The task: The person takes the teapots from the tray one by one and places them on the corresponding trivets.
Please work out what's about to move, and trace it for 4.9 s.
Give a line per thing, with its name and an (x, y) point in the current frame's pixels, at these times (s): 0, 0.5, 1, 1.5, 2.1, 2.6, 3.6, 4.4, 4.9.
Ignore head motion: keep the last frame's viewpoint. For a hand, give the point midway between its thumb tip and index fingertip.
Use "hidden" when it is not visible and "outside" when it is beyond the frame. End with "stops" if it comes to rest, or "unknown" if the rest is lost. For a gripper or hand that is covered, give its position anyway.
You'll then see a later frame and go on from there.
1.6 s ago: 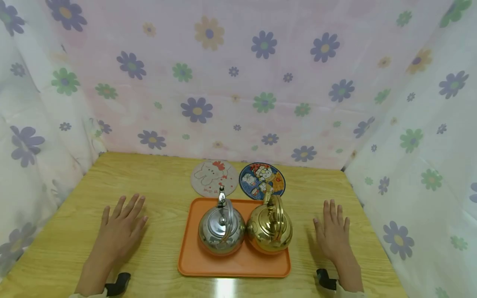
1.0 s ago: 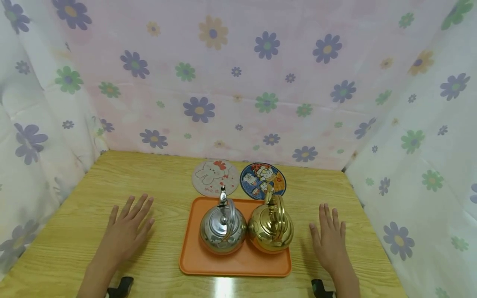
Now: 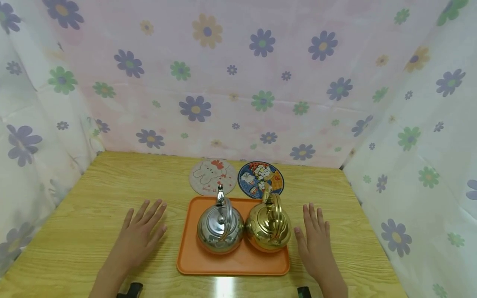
gold teapot: (268, 227) (268, 227) (268, 227) (268, 227) (267, 225) (267, 225) (267, 223) (266, 218) (266, 217)
left hand: (162, 215) (171, 219) (178, 220) (183, 223) unknown
right hand: (296, 215) (286, 215) (279, 213) (273, 213) (270, 212) (270, 211) (270, 210) (268, 205) (269, 202)

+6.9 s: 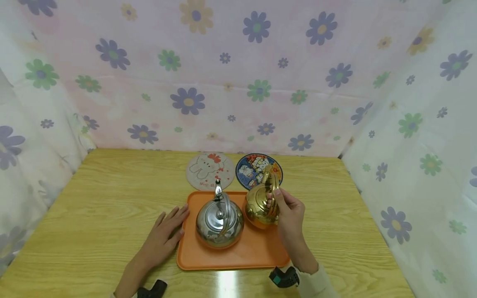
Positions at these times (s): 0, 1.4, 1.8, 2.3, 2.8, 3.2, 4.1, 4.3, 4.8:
gold teapot: (265, 204) (268, 196) (267, 193) (265, 189) (264, 185) (264, 182) (264, 178) (263, 177) (261, 174)
right hand: (270, 187) (278, 178) (278, 176) (275, 171) (273, 168) (271, 164) (270, 159) (269, 157) (267, 154)

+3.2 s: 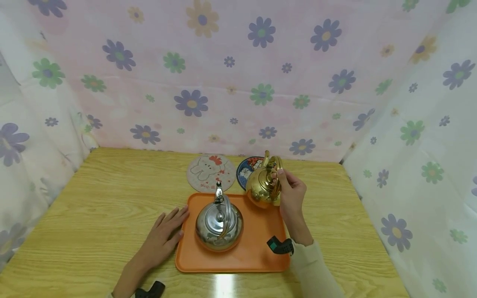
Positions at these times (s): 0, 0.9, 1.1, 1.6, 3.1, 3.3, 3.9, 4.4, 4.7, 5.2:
gold teapot: (265, 185) (265, 181) (265, 180) (262, 177) (260, 172) stops
right hand: (272, 168) (272, 162) (271, 161) (269, 157) (263, 152) (263, 153) (262, 154) (262, 153) (267, 153) (278, 161)

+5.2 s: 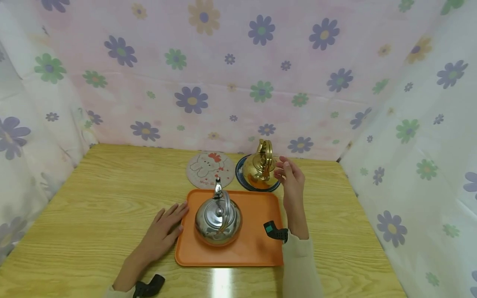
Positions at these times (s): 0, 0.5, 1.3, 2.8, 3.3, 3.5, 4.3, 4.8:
silver teapot: (218, 219) (218, 219) (218, 219) (215, 221) (214, 220) (214, 218) (212, 212) (211, 209)
right hand: (277, 159) (263, 175) (232, 195) (217, 202) (213, 202) (212, 199) (210, 193) (210, 190)

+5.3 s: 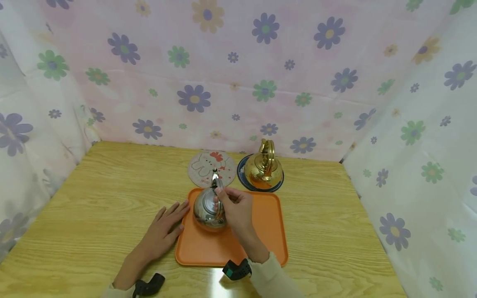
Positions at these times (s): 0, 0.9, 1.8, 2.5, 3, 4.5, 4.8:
silver teapot: (212, 208) (212, 205) (211, 201) (210, 201) (209, 199) (210, 191) (209, 188)
right hand: (211, 190) (209, 188) (205, 187) (205, 184) (204, 184) (206, 175) (206, 172)

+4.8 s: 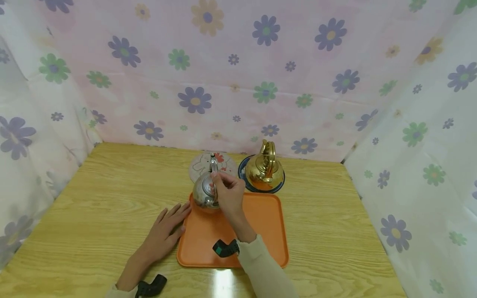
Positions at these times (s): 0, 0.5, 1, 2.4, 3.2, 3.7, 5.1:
silver teapot: (210, 190) (210, 188) (210, 186) (210, 180) (210, 177) (210, 174) (211, 170)
right hand: (207, 174) (205, 171) (205, 169) (206, 163) (205, 157) (206, 154) (206, 148)

